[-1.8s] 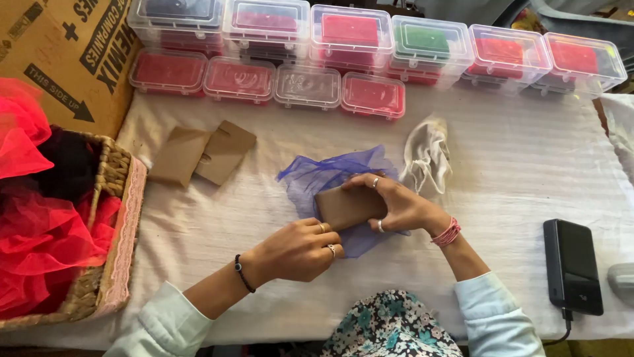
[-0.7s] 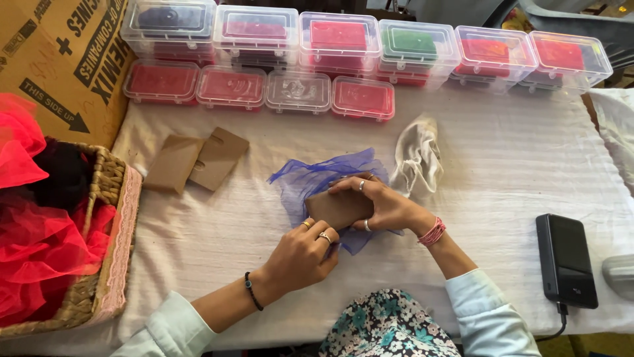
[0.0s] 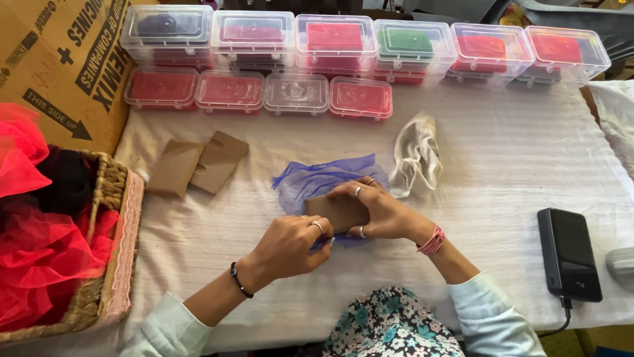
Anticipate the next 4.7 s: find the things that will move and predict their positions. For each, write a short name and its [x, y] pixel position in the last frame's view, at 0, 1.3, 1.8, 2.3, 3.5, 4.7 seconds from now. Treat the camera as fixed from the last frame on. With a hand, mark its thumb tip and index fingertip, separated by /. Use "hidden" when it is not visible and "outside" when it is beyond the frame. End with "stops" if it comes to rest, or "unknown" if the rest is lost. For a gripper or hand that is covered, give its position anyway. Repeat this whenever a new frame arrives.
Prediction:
blue sheer net fabric: [322, 184] [334, 187] [331, 193] [332, 192] [330, 185] [323, 205]
left hand: [328, 244]/[324, 237] [315, 213]/[310, 207] [301, 201]/[295, 198] [319, 219]/[325, 216] [338, 248]/[347, 214] [335, 239]/[334, 211]
right hand: [353, 235]/[331, 195] [366, 192]/[362, 186] [359, 202]/[352, 197] [357, 210]/[353, 203] [354, 162]/[356, 160] [343, 246]/[349, 192]

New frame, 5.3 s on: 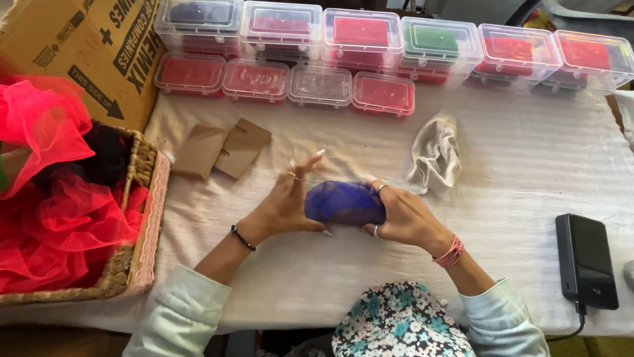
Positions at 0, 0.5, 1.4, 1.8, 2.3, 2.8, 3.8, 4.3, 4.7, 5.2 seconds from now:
blue sheer net fabric: [345, 202] [349, 204] [345, 193] [357, 188] [349, 193] [362, 195] [354, 200] [358, 194] [355, 191] [350, 192]
brown cardboard card: [346, 205] [349, 206] [355, 195] [362, 197] [355, 196] [360, 195] [353, 197] [358, 194] [354, 199] [350, 197]
left hand: [331, 228]/[320, 155] [335, 231]/[332, 164] [368, 254]/[372, 229] [354, 242]/[363, 200] [359, 238]/[357, 204] [349, 221]/[359, 189] [341, 226]/[349, 196] [347, 209]/[350, 193] [342, 192]/[342, 183] [330, 183]/[334, 172]
right hand: [368, 229]/[369, 185] [371, 231]/[369, 179] [371, 216]/[363, 179] [384, 186]/[374, 174] [369, 224]/[365, 195] [376, 220]/[361, 194] [377, 221]/[359, 192] [374, 208]/[379, 190] [377, 193]/[386, 179] [375, 192]/[364, 181]

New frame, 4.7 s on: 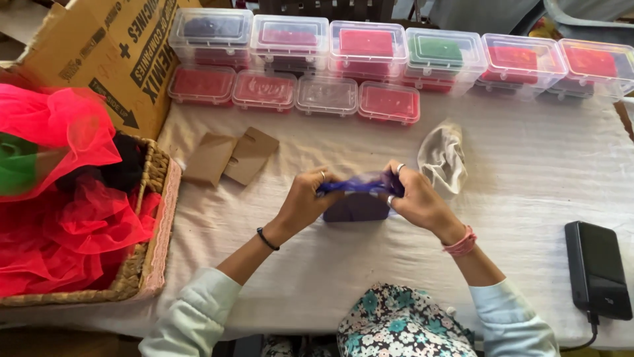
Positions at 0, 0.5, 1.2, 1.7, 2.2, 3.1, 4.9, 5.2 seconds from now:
blue sheer net fabric: [357, 194] [353, 196] [346, 197] [344, 193] [343, 192] [348, 191] [342, 189] [339, 196]
left hand: [344, 195]/[344, 186] [332, 187]/[337, 176] [329, 218]/[311, 162] [281, 168]/[271, 168] [290, 173]/[294, 160] [348, 207]/[350, 201] unknown
right hand: [379, 196]/[388, 182] [377, 195]/[366, 184] [371, 220]/[366, 187] [370, 220]/[367, 187] [368, 220]/[366, 187] [369, 219]/[366, 187] [368, 216]/[365, 185] [365, 222]/[364, 192]

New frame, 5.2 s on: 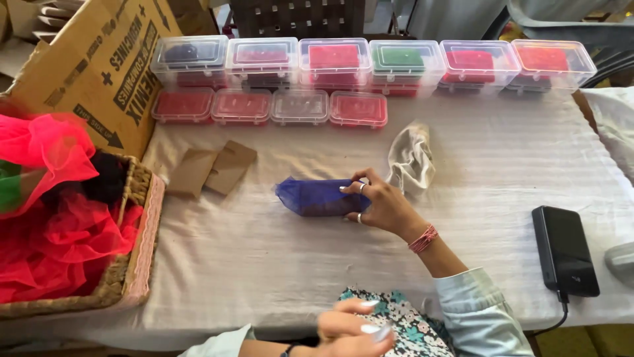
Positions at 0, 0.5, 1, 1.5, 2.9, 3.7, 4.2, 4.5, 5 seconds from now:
blue sheer net fabric: [321, 197] [337, 195] [328, 191] [329, 188] [338, 180] [320, 183] [322, 189] [328, 190] [331, 190]
brown cardboard card: [330, 199] [337, 196] [333, 195] [332, 190] [338, 180] [322, 185] [322, 190] [328, 190] [331, 190]
left hand: [389, 350]/[383, 341] [343, 212]/[340, 161] [327, 212]/[328, 204] [326, 206]/[328, 189] [297, 183]/[299, 175] [284, 167]/[299, 154] [303, 177]/[308, 163] [315, 187]/[318, 169] [320, 190]/[321, 172]
right hand: [347, 221]/[344, 192] [349, 219]/[347, 191] [350, 215]/[342, 190] [349, 207]/[344, 185] [359, 190]/[366, 172] [346, 203]/[349, 193] [346, 203]/[348, 199] [347, 205]/[348, 200] [354, 208]/[347, 193]

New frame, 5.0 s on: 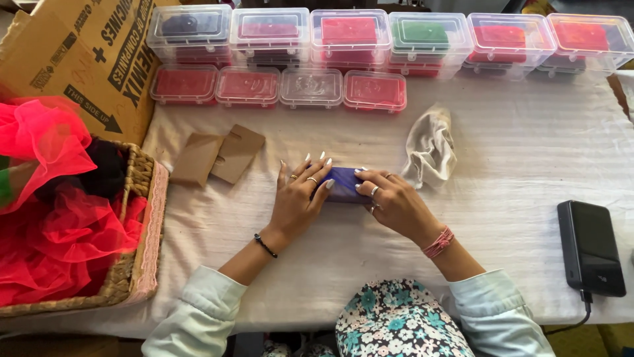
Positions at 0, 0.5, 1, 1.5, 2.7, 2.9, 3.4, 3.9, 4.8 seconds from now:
blue sheer net fabric: [343, 184] [349, 188] [349, 190] [348, 190] [343, 191] [343, 188] [343, 186] [335, 185] [327, 182]
brown cardboard card: [343, 185] [347, 189] [345, 191] [346, 192] [343, 192] [343, 189] [343, 187] [336, 186] [329, 182]
left hand: [330, 185]/[331, 165] [332, 190]/[331, 167] [332, 189]/[332, 168] [333, 191]/[333, 167] [334, 191]/[335, 169] [335, 192]/[335, 168] [336, 203]/[332, 168] [335, 204]/[311, 152] [282, 168]/[274, 131]
right hand: [367, 204]/[360, 189] [374, 213]/[364, 191] [390, 192]/[376, 186] [368, 198]/[360, 183] [359, 187]/[353, 175] [361, 194]/[350, 181] [343, 220]/[347, 184] [341, 212]/[338, 180] [342, 202]/[333, 175]

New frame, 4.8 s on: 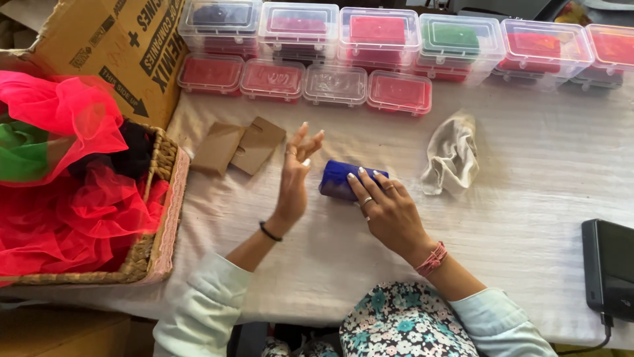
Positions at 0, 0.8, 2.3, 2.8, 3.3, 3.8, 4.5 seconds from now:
blue sheer net fabric: [347, 180] [357, 187] [362, 174] [362, 174] [361, 168] [365, 175] [366, 172]
brown cardboard card: [349, 181] [357, 188] [362, 174] [362, 174] [361, 168] [365, 175] [366, 172]
left hand: [303, 164]/[298, 126] [345, 201]/[359, 173] [315, 152]/[320, 149] [344, 181]/[331, 153] [386, 235]/[383, 197] outside outside
right hand: [360, 202]/[353, 175] [376, 202]/[367, 174] [405, 164]/[403, 157] [386, 181]/[393, 158] [385, 176]/[396, 154] stops

